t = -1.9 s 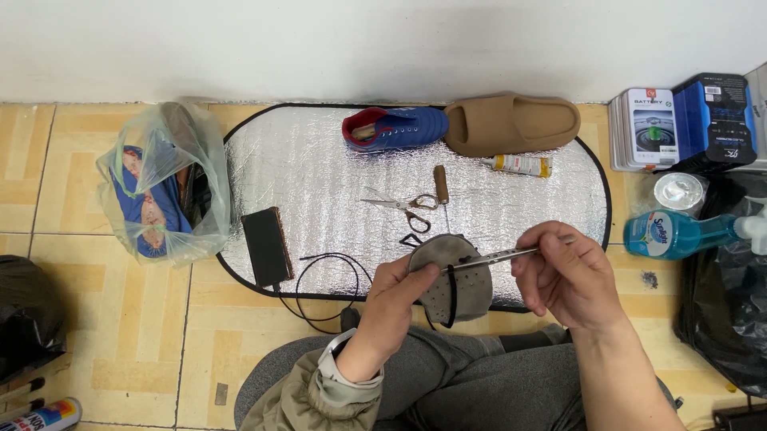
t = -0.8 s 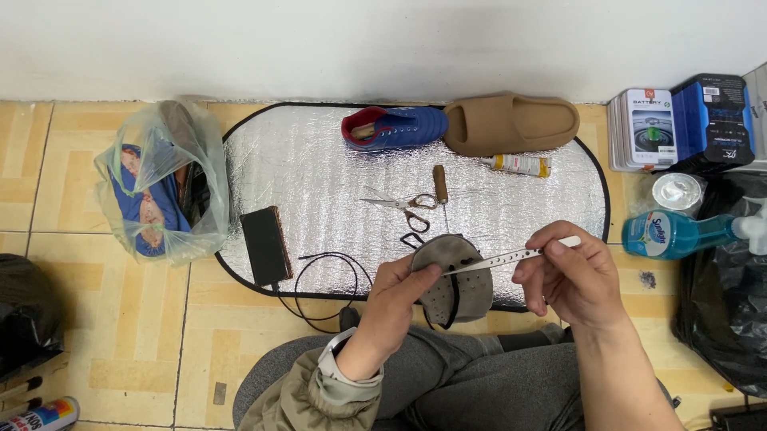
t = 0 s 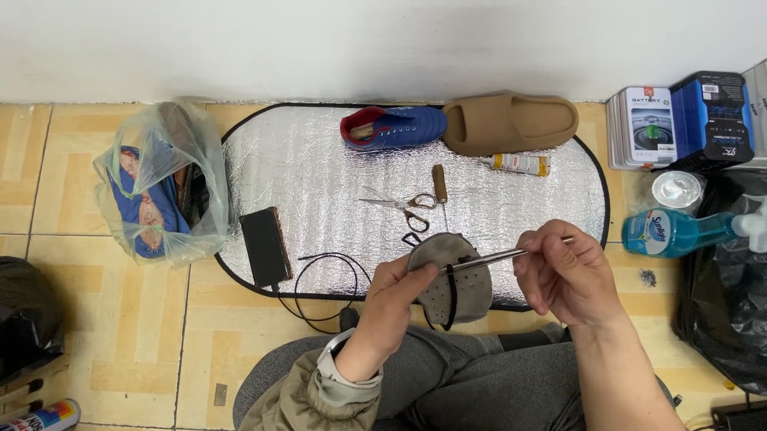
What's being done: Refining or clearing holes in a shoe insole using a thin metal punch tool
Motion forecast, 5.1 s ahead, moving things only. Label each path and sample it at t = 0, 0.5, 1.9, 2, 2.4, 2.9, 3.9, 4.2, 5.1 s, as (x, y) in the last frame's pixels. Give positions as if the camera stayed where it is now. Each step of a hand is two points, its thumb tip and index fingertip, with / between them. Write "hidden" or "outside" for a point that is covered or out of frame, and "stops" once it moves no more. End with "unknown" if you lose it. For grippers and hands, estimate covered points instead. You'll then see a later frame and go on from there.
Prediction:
right hand: (558, 240)/(537, 250) (545, 264)/(531, 263) (554, 242)/(530, 232) (556, 242)/(530, 229) (532, 235)/(508, 242) (554, 234)/(523, 251) (541, 249)/(523, 252) (547, 241)/(528, 245) (554, 252)/(528, 254)

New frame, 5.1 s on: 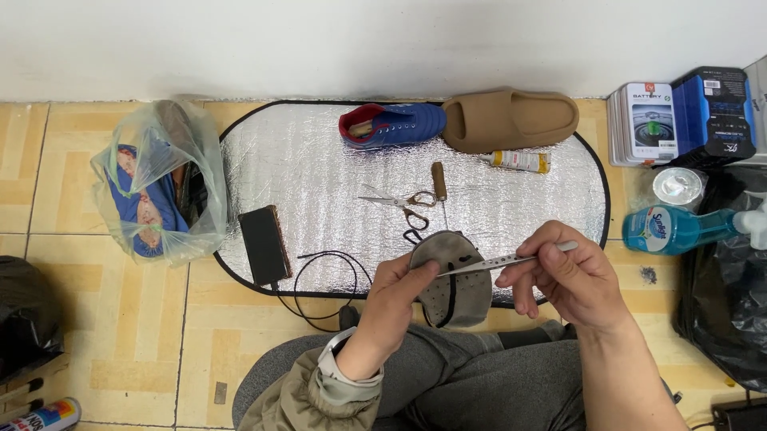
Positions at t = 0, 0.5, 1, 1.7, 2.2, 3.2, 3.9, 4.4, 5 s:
right hand: (554, 251)/(528, 253) (549, 232)/(523, 235) (545, 226)/(521, 234) (546, 233)/(528, 240) (545, 232)/(527, 235) (540, 256)/(524, 253) (550, 237)/(532, 239) (543, 244)/(526, 241) (546, 241)/(523, 237)

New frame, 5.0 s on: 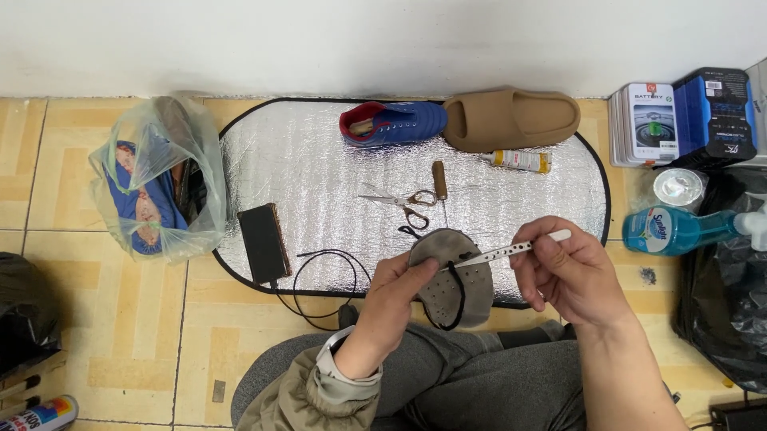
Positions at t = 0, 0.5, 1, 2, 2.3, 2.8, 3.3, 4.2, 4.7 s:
right hand: (548, 242)/(525, 237) (545, 259)/(532, 254) (549, 239)/(527, 236) (545, 236)/(527, 229) (560, 236)/(538, 241) (552, 254)/(536, 254) (553, 240)/(533, 240) (549, 242)/(530, 239) (561, 239)/(537, 244)

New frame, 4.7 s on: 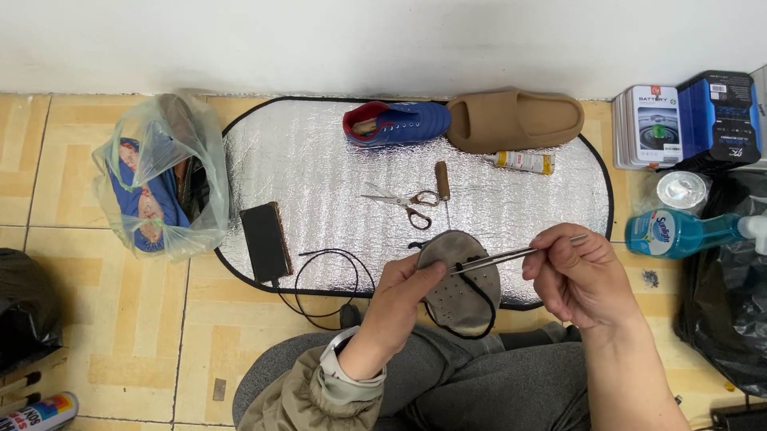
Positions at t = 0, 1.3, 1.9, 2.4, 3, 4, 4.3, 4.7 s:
right hand: (565, 242)/(541, 246) (557, 240)/(537, 244) (557, 235)/(539, 231) (567, 232)/(540, 239) (564, 258)/(548, 260) (565, 228)/(547, 231) (564, 239)/(542, 241) (563, 235)/(536, 236)

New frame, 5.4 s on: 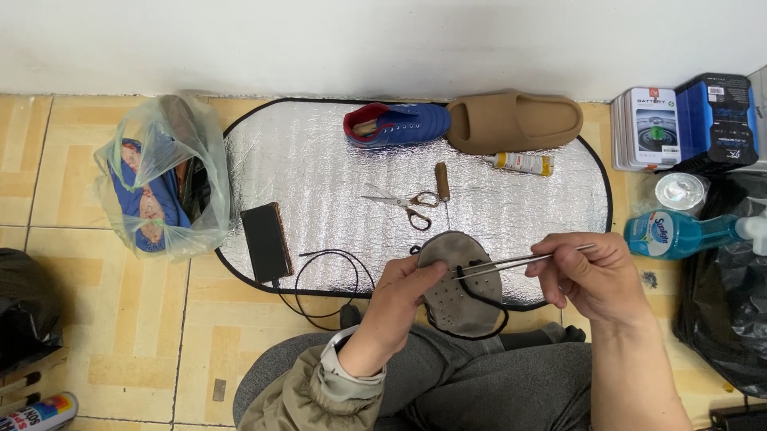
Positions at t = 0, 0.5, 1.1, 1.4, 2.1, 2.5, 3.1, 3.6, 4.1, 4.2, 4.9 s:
metal tweezers: (523, 261) (519, 253) (518, 255) (520, 249) (521, 261) (515, 254) (514, 248) (519, 251) (518, 259) (519, 259) (519, 249)
right hand: (564, 254)/(545, 249) (558, 242)/(542, 245) (574, 239)/(550, 253) (561, 232)/(536, 231) (565, 257)/(544, 252) (562, 239)/(544, 239) (557, 238)/(540, 228) (571, 233)/(544, 234) (569, 256)/(553, 252) (574, 258)/(557, 251) (573, 233)/(553, 238)

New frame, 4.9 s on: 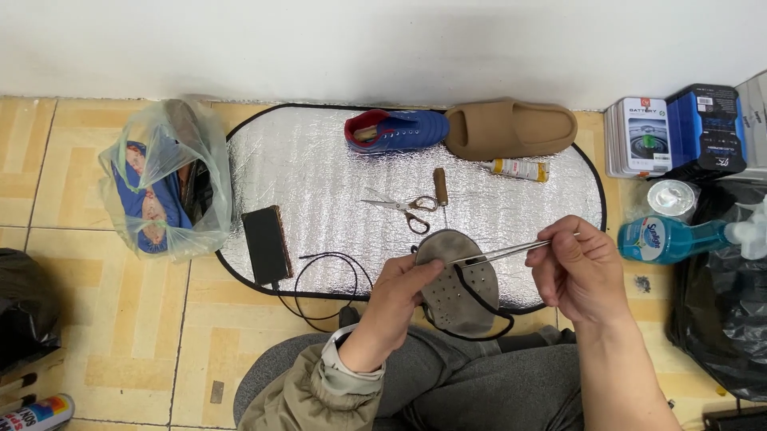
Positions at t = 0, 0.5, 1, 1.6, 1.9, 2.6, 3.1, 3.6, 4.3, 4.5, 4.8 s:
left hand: (435, 267)/(450, 272) (441, 264)/(456, 269) (446, 275)/(460, 270) (441, 272)/(457, 271) (440, 271)/(458, 267) (442, 273)/(458, 272) (441, 271)/(457, 276) (440, 271)/(455, 278) (442, 272)/(456, 277) (447, 273)/(466, 251) (442, 272)/(461, 266)
right hand: (568, 233)/(549, 238) (562, 228)/(552, 227) (544, 239)/(526, 242) (554, 240)/(526, 249) (548, 243)/(529, 245) (552, 237)/(523, 238) (546, 238)/(526, 241) (559, 235)/(529, 245) (556, 230)/(529, 241) (546, 224)/(520, 238) (542, 229)/(520, 233)

